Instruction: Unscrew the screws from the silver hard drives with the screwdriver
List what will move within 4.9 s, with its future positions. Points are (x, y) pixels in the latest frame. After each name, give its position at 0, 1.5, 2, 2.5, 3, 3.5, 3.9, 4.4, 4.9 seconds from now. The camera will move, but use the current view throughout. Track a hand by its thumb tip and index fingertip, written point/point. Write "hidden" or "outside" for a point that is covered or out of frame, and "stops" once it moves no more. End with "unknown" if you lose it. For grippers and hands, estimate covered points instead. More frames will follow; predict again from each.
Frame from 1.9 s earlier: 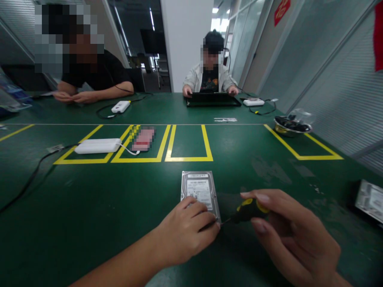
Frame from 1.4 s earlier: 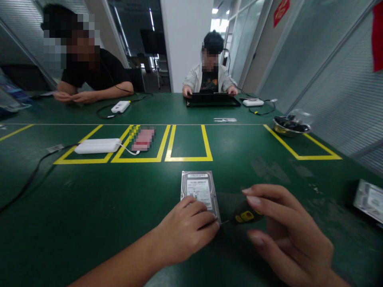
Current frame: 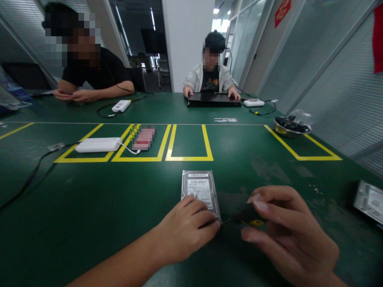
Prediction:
black and yellow screwdriver: (245, 217) (243, 212) (243, 214) (245, 217) (245, 215) (242, 215) (240, 212) (242, 213) (245, 215)
right hand: (247, 223)/(256, 206) (256, 218)/(264, 196) (250, 223)/(254, 201) (246, 224)/(254, 206) (249, 224)/(253, 201) (253, 224)/(253, 205) (254, 220)/(251, 200) (250, 225)/(254, 201) (248, 220)/(259, 202)

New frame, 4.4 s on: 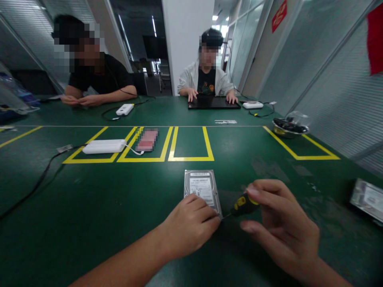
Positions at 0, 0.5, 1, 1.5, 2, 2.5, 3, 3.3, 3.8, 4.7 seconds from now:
right hand: (248, 216)/(251, 193) (246, 212)/(255, 193) (255, 207)/(243, 189) (251, 203)/(245, 189) (249, 205)/(246, 194) (246, 205)/(242, 195) (247, 206)/(240, 195) (245, 210)/(241, 194) (242, 209)/(244, 195) (246, 209)/(243, 195)

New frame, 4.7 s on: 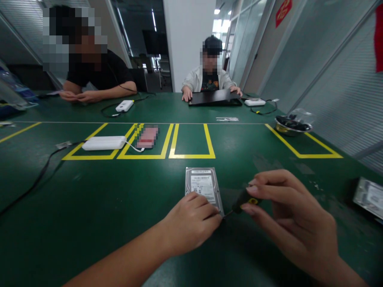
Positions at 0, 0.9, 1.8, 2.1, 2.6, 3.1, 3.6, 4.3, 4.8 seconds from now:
right hand: (250, 207)/(248, 193) (256, 206)/(251, 191) (250, 206)/(252, 190) (251, 208)/(252, 189) (257, 209)/(253, 189) (254, 208)/(248, 190) (257, 206)/(250, 188) (248, 211)/(246, 191) (249, 204)/(246, 185)

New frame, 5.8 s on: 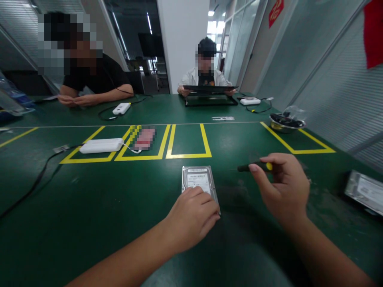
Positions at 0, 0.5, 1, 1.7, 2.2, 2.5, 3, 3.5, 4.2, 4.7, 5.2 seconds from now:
black and yellow screwdriver: (247, 168) (239, 174) (236, 175) (236, 173) (236, 173) (236, 174) (233, 176) (227, 182) (225, 178) stops
left hand: (219, 216)/(217, 215) (220, 213)/(218, 214) (223, 209)/(219, 210) (226, 213)/(222, 215) (227, 211)/(221, 213) (225, 212)/(219, 215) (208, 214)/(211, 205) (209, 215)/(212, 208) (205, 213)/(205, 181) (219, 192)/(206, 159) (219, 189)/(215, 156)
right hand: (253, 166)/(261, 162) (237, 175)/(241, 175) (236, 177)/(239, 176) (239, 175)/(239, 172) (238, 176)/(238, 173) (238, 176)/(239, 173) (236, 180)/(232, 173) (228, 191)/(225, 183) (224, 185)/(220, 177) (227, 184)/(223, 178) (228, 185)/(224, 178)

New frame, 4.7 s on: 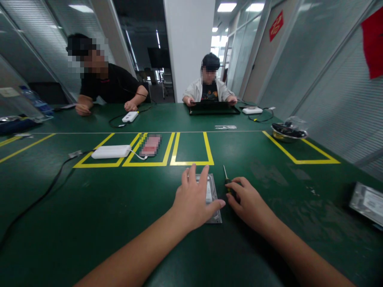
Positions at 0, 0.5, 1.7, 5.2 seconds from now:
silver hard drive with white label: (201, 197) (203, 197) (182, 198) (93, 179)
left hand: (220, 200)/(208, 167) (221, 197)/(217, 165) (190, 206)/(187, 170) (113, 161)/(107, 165)

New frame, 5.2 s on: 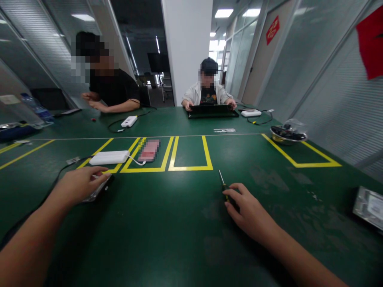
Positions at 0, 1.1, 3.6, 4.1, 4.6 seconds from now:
silver hard drive with white label: (90, 187) hidden (78, 188) stops

